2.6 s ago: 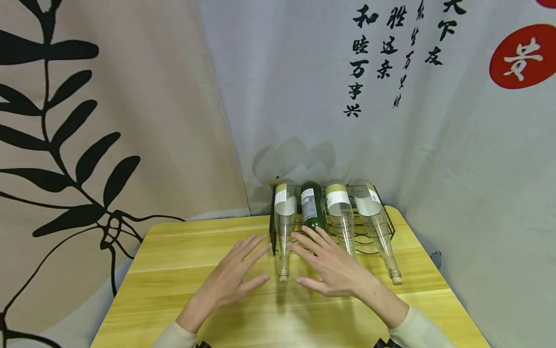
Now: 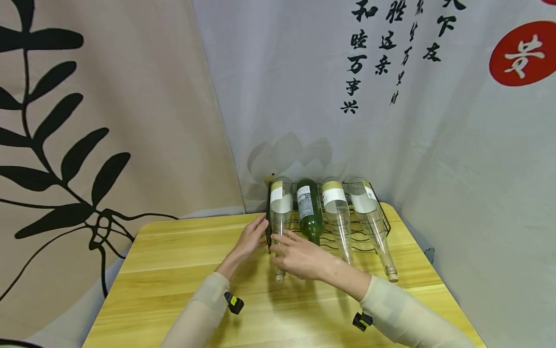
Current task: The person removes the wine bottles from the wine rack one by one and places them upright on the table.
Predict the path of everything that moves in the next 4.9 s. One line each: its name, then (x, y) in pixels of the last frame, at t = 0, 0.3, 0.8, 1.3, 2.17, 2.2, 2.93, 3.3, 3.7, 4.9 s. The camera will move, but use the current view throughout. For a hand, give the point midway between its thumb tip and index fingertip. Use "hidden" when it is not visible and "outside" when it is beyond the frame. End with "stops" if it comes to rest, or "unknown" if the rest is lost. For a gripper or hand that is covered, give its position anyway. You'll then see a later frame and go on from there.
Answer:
clear glass wine bottle with cork: (281, 216) (280, 217) (280, 217) (279, 218) (278, 206) (278, 206) (279, 204) (280, 205) (281, 208) (283, 240)
right hand: (275, 264) (275, 263) (275, 263) (271, 260) (270, 228) (270, 227) (276, 218) (282, 218) (281, 218) (284, 227)

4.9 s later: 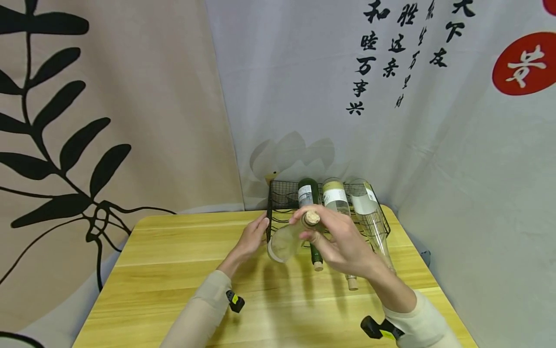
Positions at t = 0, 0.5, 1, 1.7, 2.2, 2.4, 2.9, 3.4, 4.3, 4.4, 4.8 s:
clear glass wine bottle with cork: (289, 239) (287, 263) (285, 272) (281, 277) stops
right hand: (291, 226) (283, 237) (279, 245) (271, 250) (270, 251) (271, 251) (273, 246) (282, 244) (328, 229) (334, 226) (352, 217)

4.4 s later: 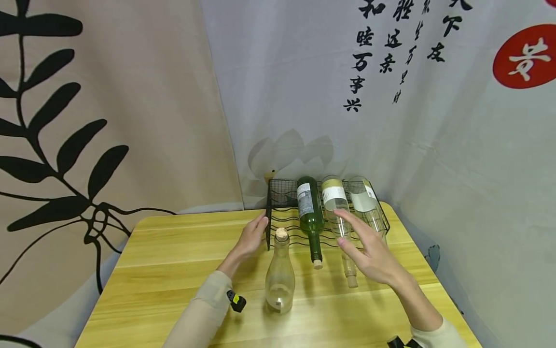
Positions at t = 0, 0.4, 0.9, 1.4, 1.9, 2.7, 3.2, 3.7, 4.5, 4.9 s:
right hand: (332, 225) (351, 215) (371, 206) (386, 201) (387, 204) (379, 213) stops

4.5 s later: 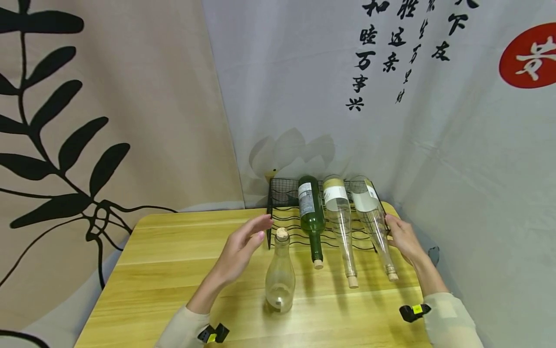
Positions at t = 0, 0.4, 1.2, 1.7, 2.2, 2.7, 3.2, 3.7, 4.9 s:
clear glass wine bottle with cork: (280, 276) (280, 276) (280, 276) (280, 277) (280, 276) (271, 275) (242, 257) (209, 244) (170, 226)
left hand: (262, 223) (269, 235) (281, 245) (282, 245) (282, 245) (270, 238) (235, 220) (197, 205) (150, 184)

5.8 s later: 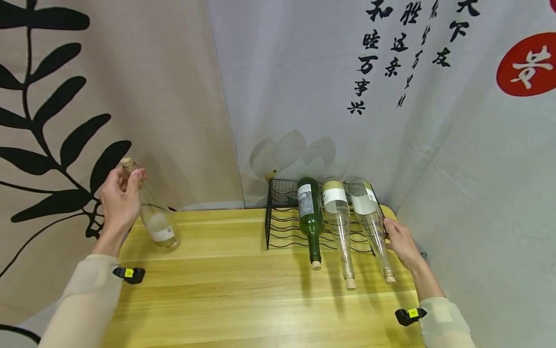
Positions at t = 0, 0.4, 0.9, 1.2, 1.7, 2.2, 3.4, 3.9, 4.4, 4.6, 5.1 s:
left hand: (134, 168) (131, 167) (132, 170) (133, 171) (133, 172) (128, 170) (146, 174) (194, 185) (228, 199) (239, 204) (254, 212)

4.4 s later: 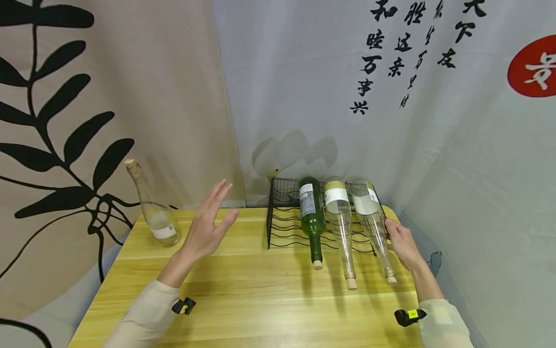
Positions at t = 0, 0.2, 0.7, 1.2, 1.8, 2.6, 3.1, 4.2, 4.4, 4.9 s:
left hand: (230, 198) (240, 203) (255, 211) (261, 214) stops
right hand: (379, 219) (379, 219) (378, 220) (380, 218) (380, 219) (379, 220) (381, 219) (331, 229) (321, 239) (312, 249)

